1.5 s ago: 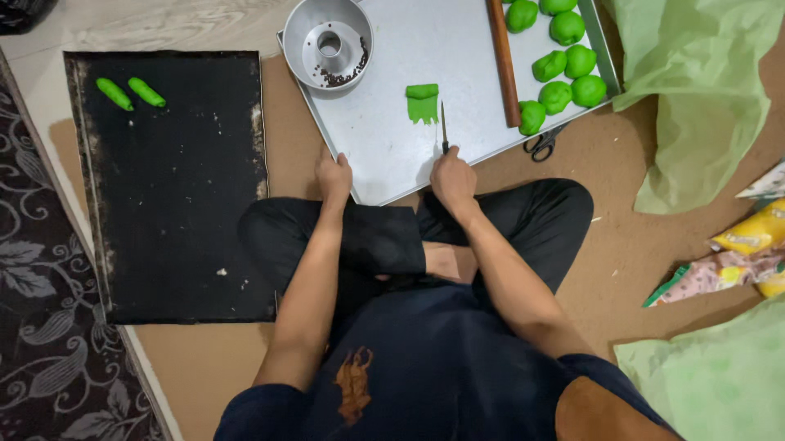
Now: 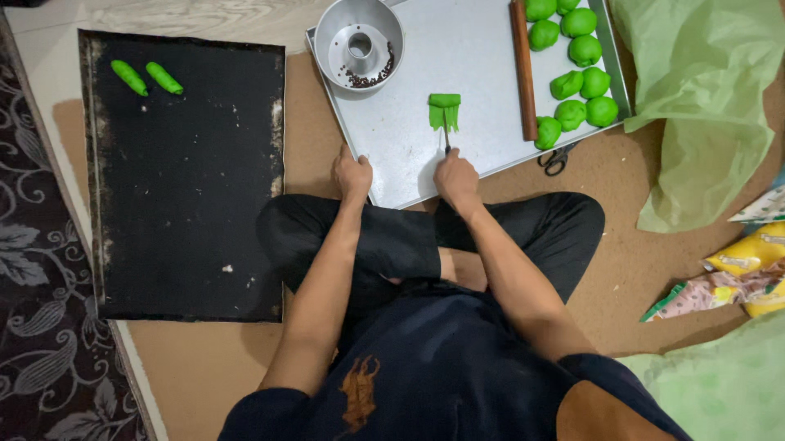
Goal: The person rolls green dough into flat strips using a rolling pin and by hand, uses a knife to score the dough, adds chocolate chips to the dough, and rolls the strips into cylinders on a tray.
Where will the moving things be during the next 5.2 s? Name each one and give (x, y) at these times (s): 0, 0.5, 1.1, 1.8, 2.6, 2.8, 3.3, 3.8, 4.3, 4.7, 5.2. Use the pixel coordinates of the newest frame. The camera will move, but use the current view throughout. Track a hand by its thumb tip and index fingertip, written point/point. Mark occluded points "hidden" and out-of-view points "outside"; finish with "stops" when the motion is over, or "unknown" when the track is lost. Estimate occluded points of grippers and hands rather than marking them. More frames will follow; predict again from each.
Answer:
black-handled knife: (448, 147) (443, 159) (442, 167) (501, 109) stops
scored green dough roll: (444, 109) (444, 109) (444, 109) (444, 109) (442, 136) (444, 136) (441, 146) (435, 149) (365, 145) (154, 26) (200, 77)
left hand: (363, 155)/(348, 143) (364, 156)/(346, 143) (364, 157)/(346, 144) (447, 94)/(449, 80) (445, 155)/(448, 143) (451, 142)/(446, 119) (452, 159)/(454, 135) (440, 160)/(435, 145) (187, 199)/(164, 197) (213, 212)/(184, 211) (211, 213)/(183, 211)
right hand: (445, 163)/(455, 160) (440, 175)/(450, 172) (439, 185)/(448, 186) (489, 115)/(489, 98) (451, 150)/(449, 147) (456, 136)/(458, 123) (442, 156)/(440, 136) (436, 157)/(432, 139) (350, 153)/(353, 143) (122, 37)/(129, 19) (174, 84)/(176, 69)

